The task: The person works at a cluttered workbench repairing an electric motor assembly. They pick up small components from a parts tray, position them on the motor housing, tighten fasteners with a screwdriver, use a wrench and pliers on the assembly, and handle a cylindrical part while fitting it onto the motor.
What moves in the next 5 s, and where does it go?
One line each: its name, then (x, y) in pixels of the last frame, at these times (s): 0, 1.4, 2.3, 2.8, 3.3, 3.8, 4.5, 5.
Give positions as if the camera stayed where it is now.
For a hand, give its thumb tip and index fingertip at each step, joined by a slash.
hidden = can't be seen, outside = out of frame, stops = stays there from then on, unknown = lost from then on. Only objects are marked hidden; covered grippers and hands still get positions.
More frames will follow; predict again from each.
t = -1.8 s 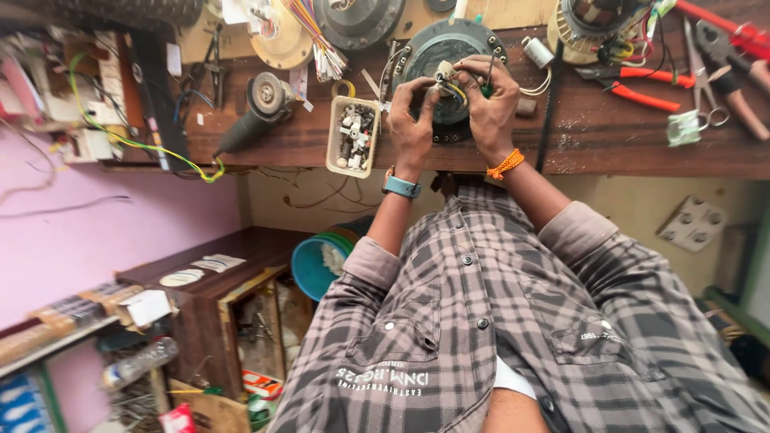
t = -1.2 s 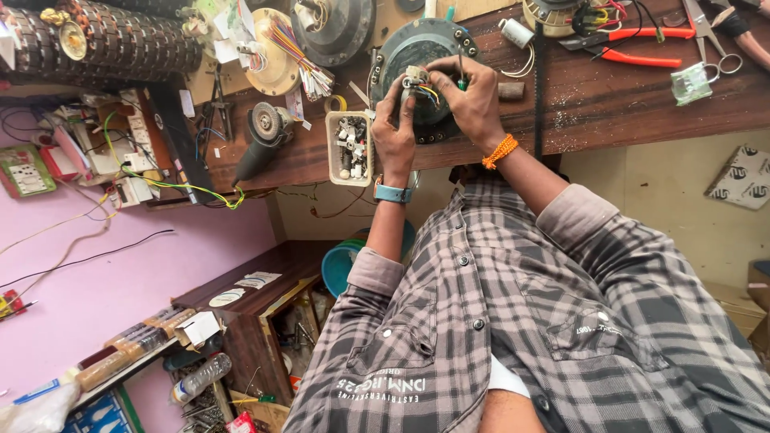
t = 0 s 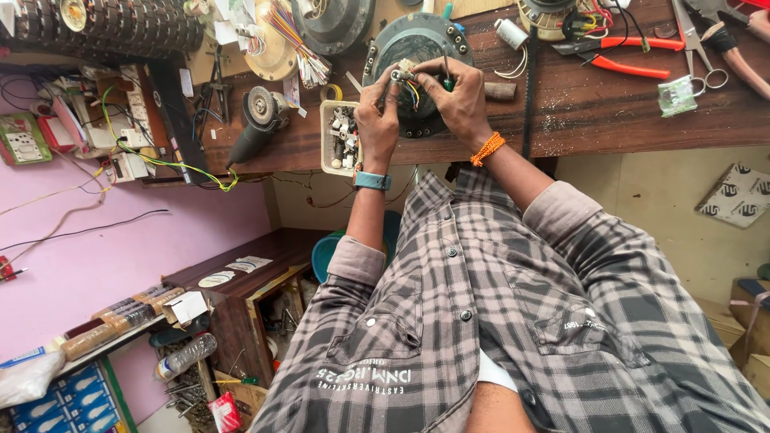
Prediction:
green-handled screwdriver: (448, 81) (546, 66) (462, 68) (458, 53) (456, 59) (481, 34) stops
fan motor shaft with wired connector: (403, 73) (417, 77) (393, 85) (391, 85) (383, 88) (415, 61) (428, 47) (430, 47)
left hand: (396, 84)/(393, 63) (435, 86)/(415, 59) (411, 96)/(400, 70) (407, 95)/(396, 71) (402, 97)/(396, 73) (426, 65)/(422, 49) (435, 52)/(431, 41) (435, 49)/(431, 37)
right hand: (418, 75)/(416, 70) (523, 73)/(522, 55) (462, 62)/(486, 44) (445, 64)/(468, 34) (445, 71)/(467, 19) (469, 38)/(484, 14) (477, 35)/outside (474, 35)/outside

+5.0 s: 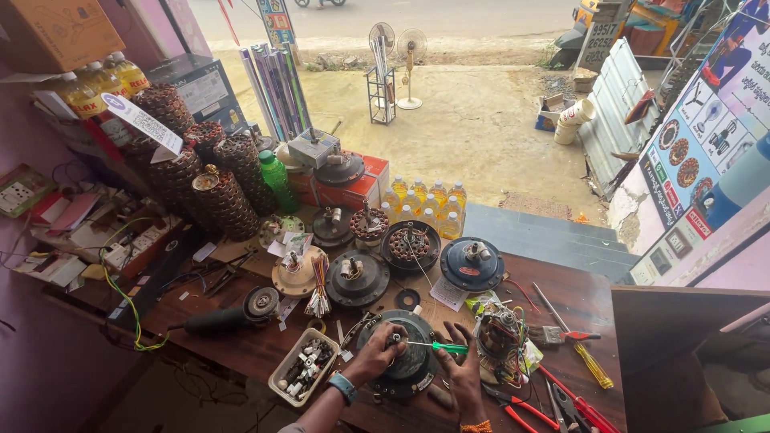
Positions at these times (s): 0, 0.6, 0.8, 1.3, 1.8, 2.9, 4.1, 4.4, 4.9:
green-handled screwdriver: (444, 348) (443, 346) (447, 348) (448, 347) (451, 351) outside (455, 421) (465, 432) (461, 394)
white cylindrical capacitor with wires: (459, 360) (459, 360) (459, 360) (459, 360) (459, 360) (459, 360) (448, 399) (458, 415) outside
left hand: (406, 343)/(406, 334) (405, 342)/(406, 335) (406, 345)/(407, 336) (410, 344)/(411, 337) (408, 347)/(409, 337) (350, 428)/(350, 424) (440, 428)/(447, 412) outside (422, 392)/(430, 396)
right hand: (438, 348)/(454, 322) (437, 347)/(455, 319) (439, 343)/(454, 329) (442, 347)/(467, 320) (442, 344)/(462, 331) (499, 415)/(483, 416) (454, 407)/(465, 394) (464, 409)/(469, 405) (471, 398)/(493, 381)

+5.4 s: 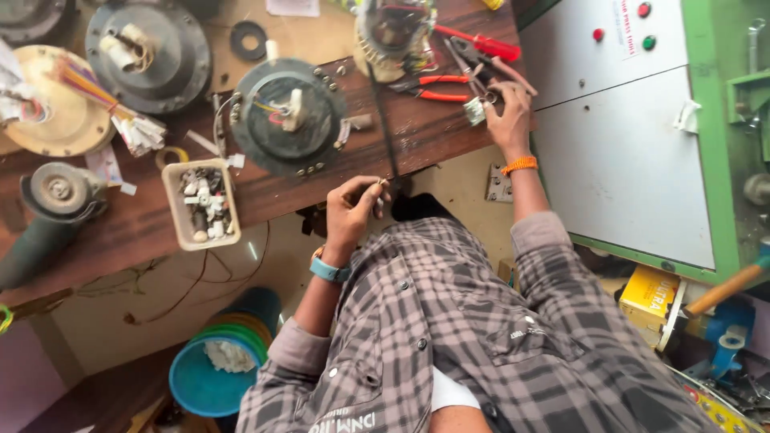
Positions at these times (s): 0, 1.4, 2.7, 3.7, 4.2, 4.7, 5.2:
white cylindrical capacitor with wires: hidden (439, 176) hidden hidden hidden (455, 156) (475, 146)
pink-handled combination pliers: (487, 69) (542, 112) (473, 132) (467, 126) (469, 118) (526, 82) (522, 85)
left hand: (377, 184)/(384, 181) (420, 145)/(426, 143) (458, 125)/(457, 121) (467, 123)/(461, 122) (464, 115)/(460, 115) (463, 118)/(459, 115) (472, 121)/(471, 118)
right hand: (469, 82)/(475, 59) (519, 108)/(525, 98) (490, 160)/(466, 131) (480, 158)/(465, 120) (472, 155)/(464, 122) (522, 98)/(496, 76) (505, 113)/(505, 91)

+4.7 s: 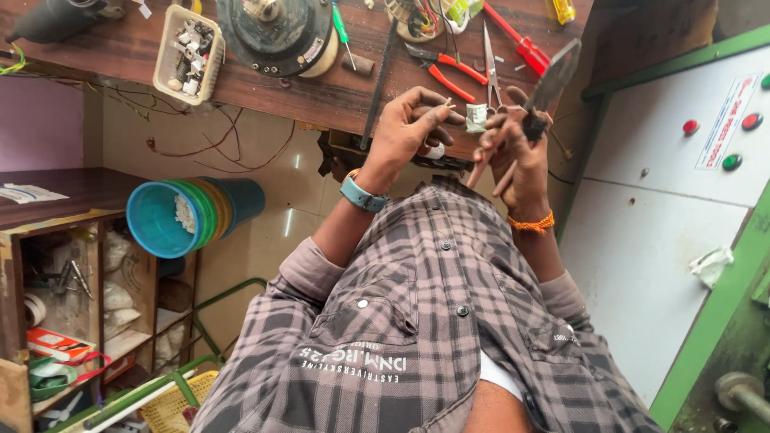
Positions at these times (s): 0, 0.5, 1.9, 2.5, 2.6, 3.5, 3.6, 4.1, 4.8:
white cylindrical capacitor with wires: (432, 150) (457, 151) hidden hidden hidden (423, 160) (435, 169) (471, 176) hidden
pink-handled combination pliers: (533, 111) (525, 109) (469, 126) (473, 125) (471, 127) (520, 115) (519, 112) (556, 114) (489, 125)
left hand: (443, 109)/(446, 105) (448, 115)/(449, 112) (454, 126)/(454, 118) (463, 130)/(450, 123) (465, 143)/(449, 123) (447, 83)/(445, 95) (459, 110)/(455, 110) (491, 137)/(480, 140) (479, 120)/(476, 113)
right hand: (514, 122)/(512, 90) (488, 129)/(504, 106) (458, 164)/(462, 128) (455, 164)/(467, 136) (460, 167)/(467, 135) (489, 136)/(496, 108) (481, 135)/(495, 109) (513, 122)/(529, 107) (467, 156)/(483, 120)

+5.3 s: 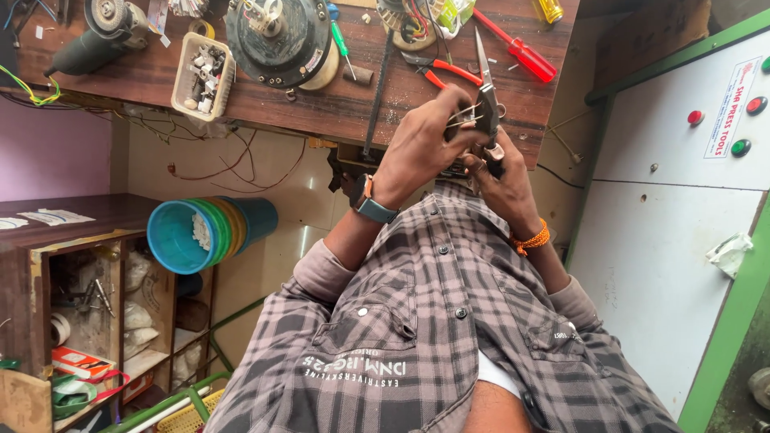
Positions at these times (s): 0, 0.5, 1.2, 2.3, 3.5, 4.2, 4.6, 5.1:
white cylindrical capacitor with wires: hidden hidden hidden hidden (327, 7) (321, 41) (320, 42) (300, 38)
pink-handled combination pliers: (490, 124) (500, 132) (490, 124) (432, 94) stops
fan motor shaft with wired connector: (266, 17) (266, 17) (266, 17) (266, 17) (295, 18) stops
left hand: (482, 137)/(464, 108) (503, 149)/(479, 117) (468, 124)/(464, 112) (370, 92)/(390, 92) (321, 28)/(309, 13) (312, 23)/(307, 9) (322, 22)/(304, 2) (297, 16)/outside
right hand: (461, 159)/(467, 132) (468, 162)/(515, 99) (485, 151)/(508, 111) (411, 138)/(404, 98) (324, 15)/outside (356, 25)/(353, 33) (357, 13)/(357, 21) (343, 27)/(341, 29)

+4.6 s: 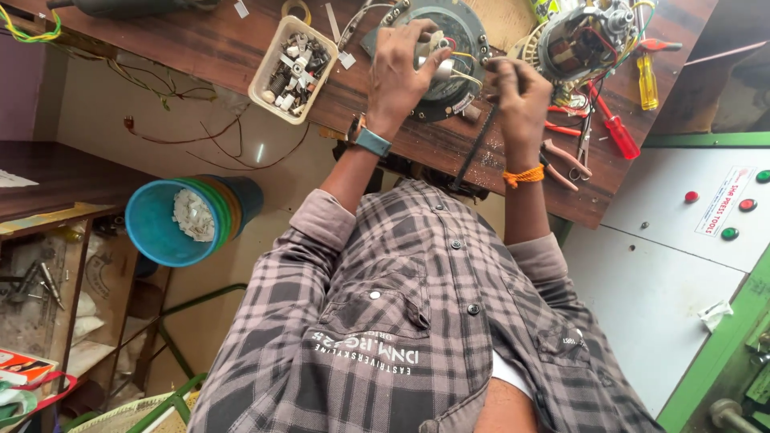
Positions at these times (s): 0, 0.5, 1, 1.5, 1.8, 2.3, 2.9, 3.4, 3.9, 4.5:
white cylindrical capacitor with wires: (440, 69) (431, 64) (413, 53) (410, 48) (411, 43) stops
left hand: (451, 51)/(437, 24) (433, 40)/(438, 19) (429, 97)/(437, 92) (432, 77)/(435, 71) (445, 61)/(441, 48) (444, 69)/(445, 54) (438, 67)/(444, 59) (435, 72)/(446, 61) (450, 59)/(450, 50) (441, 70)/(446, 57)
right hand: (495, 55)/(482, 57) (470, 61)/(462, 60) (462, 65)/(453, 65) (458, 68)/(457, 64) (454, 71)/(454, 66) (453, 67)/(456, 60) (452, 71)/(452, 71) (450, 70)/(445, 79) (450, 67)/(461, 51) (463, 59)/(458, 66)

